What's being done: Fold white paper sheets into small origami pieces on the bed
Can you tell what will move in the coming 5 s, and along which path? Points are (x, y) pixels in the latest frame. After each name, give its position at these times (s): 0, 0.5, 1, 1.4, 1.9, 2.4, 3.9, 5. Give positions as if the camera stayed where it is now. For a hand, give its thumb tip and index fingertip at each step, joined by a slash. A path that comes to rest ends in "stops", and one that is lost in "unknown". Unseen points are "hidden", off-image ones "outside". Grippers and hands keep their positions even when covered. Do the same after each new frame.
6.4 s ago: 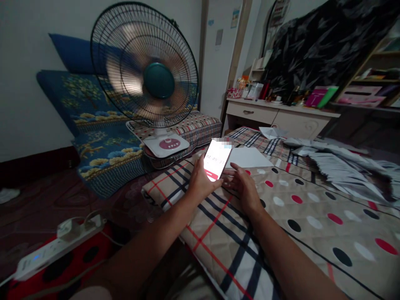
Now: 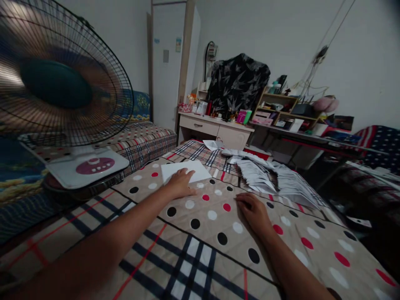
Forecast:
blank white paper sheet: (188, 171) (191, 173) (222, 204) (221, 200) (225, 195) (224, 194) (221, 195) (224, 187)
left hand: (198, 193)/(195, 174) (191, 182)/(195, 181) (205, 206)/(214, 215) (210, 217)/(216, 206) (237, 215)/(223, 208) (240, 210)/(227, 209) (230, 187)/(223, 193) (237, 207)/(230, 202)
right hand: (239, 201)/(234, 200) (237, 201)/(233, 201) (247, 194)/(241, 204) (240, 198)/(242, 209) (240, 198)/(238, 203) (240, 197)/(238, 206) (231, 206)/(234, 206) (243, 195)/(236, 209)

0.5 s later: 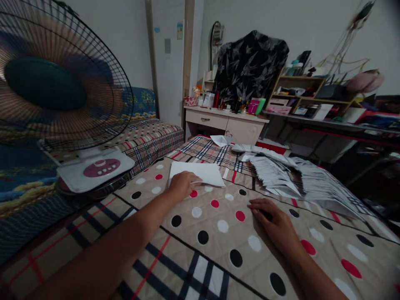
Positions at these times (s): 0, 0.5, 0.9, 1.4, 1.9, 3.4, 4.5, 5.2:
blank white paper sheet: (199, 173) (235, 212) (233, 207) (239, 202) (238, 199) (233, 202) (237, 192) (239, 193)
left hand: (199, 185)/(204, 182) (215, 214)/(226, 225) (221, 227)/(228, 215) (254, 227)/(236, 217) (258, 221)/(242, 218) (245, 194)/(237, 201) (254, 218)/(245, 210) (241, 219)/(242, 220)
right hand: (254, 209)/(249, 207) (266, 202)/(259, 213) (257, 206)/(260, 219) (258, 206)/(254, 211) (258, 206)/(255, 216) (246, 215)/(249, 215) (262, 205)/(253, 219) (268, 200)/(261, 212)

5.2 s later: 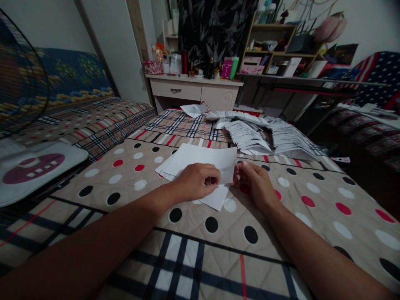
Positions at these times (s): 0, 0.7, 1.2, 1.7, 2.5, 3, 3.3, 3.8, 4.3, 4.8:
blank white paper sheet: (211, 161) (209, 162) (214, 162) (190, 135) (219, 152) (237, 142) (230, 147) (210, 185) (216, 203) (215, 201)
white paper sheets with writing: (168, 168) (168, 168) (168, 168) (168, 168) (168, 168) (198, 175) (177, 153) (170, 145) (153, 140) (153, 140)
left hand: (215, 186)/(217, 187) (233, 175)/(221, 181) (231, 175)/(224, 180) (202, 146)/(200, 154) (222, 179)/(236, 172) (185, 158)/(177, 151) (169, 146)/(164, 147) (184, 155)/(191, 132) (196, 167)/(201, 166) (191, 161)/(200, 145)
right hand: (240, 160)/(234, 174) (220, 184)/(225, 187) (222, 182)/(228, 187) (229, 171)/(237, 177) (233, 170)/(233, 167) (258, 159)/(257, 158) (252, 159)/(252, 160) (236, 167)/(235, 168) (238, 173)/(236, 177) (237, 172)/(236, 176)

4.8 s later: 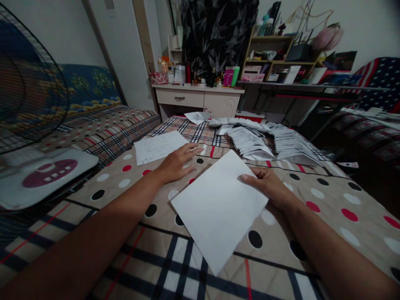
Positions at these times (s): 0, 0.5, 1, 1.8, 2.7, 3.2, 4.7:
blank white paper sheet: (219, 206) (221, 196) (221, 177) (220, 172) (223, 170) (222, 164) (223, 172)
left hand: (195, 167)/(204, 151) (205, 174)/(214, 170) (202, 169)/(208, 167) (208, 184)/(211, 173) (210, 170)/(202, 168) (212, 164)/(207, 162) (208, 160)/(204, 162)
right hand: (240, 177)/(240, 181) (248, 167)/(245, 169) (237, 182)/(231, 174) (237, 179)/(250, 195) (241, 173)/(244, 178) (243, 166)/(246, 172) (247, 166)/(249, 172)

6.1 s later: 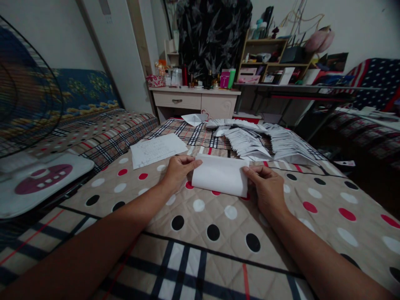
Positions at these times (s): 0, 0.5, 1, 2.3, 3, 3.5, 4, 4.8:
blank white paper sheet: (220, 175) (219, 176) (219, 176) (214, 187) (220, 189) (228, 189) (229, 190) (210, 187)
left hand: (205, 161)/(198, 163) (204, 161)/(197, 162) (204, 161)/(195, 162) (198, 170)/(200, 169) (225, 193)/(213, 175) unknown
right hand: (243, 166)/(248, 172) (242, 167)/(247, 172) (242, 167)/(248, 173) (236, 183)/(236, 179) (236, 183)/(235, 180) (187, 196)/(199, 163) (185, 187)/(207, 167) (221, 196)/(228, 169)

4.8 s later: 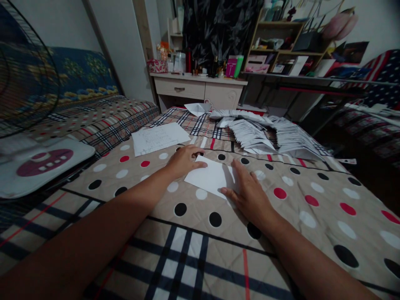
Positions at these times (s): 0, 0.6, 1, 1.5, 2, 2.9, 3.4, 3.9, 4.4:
blank white paper sheet: (212, 177) (220, 158) (227, 155) (234, 160) (223, 173) (224, 164) (225, 160) (226, 165) (226, 167)
left hand: (206, 165)/(205, 154) (202, 149)/(206, 146) (208, 154)/(213, 144) (212, 165)/(218, 136) (209, 174)/(218, 177) (215, 165)/(206, 167) (218, 165)/(214, 163) (218, 163)/(214, 167) (218, 160)/(212, 166)
right hand: (223, 186)/(232, 160) (232, 180)/(227, 162) (239, 173)/(239, 154) (247, 172)/(238, 163) (235, 179)/(229, 175) (238, 171)/(239, 176) (239, 161)/(242, 165) (241, 161)/(242, 162) (241, 161)/(246, 167)

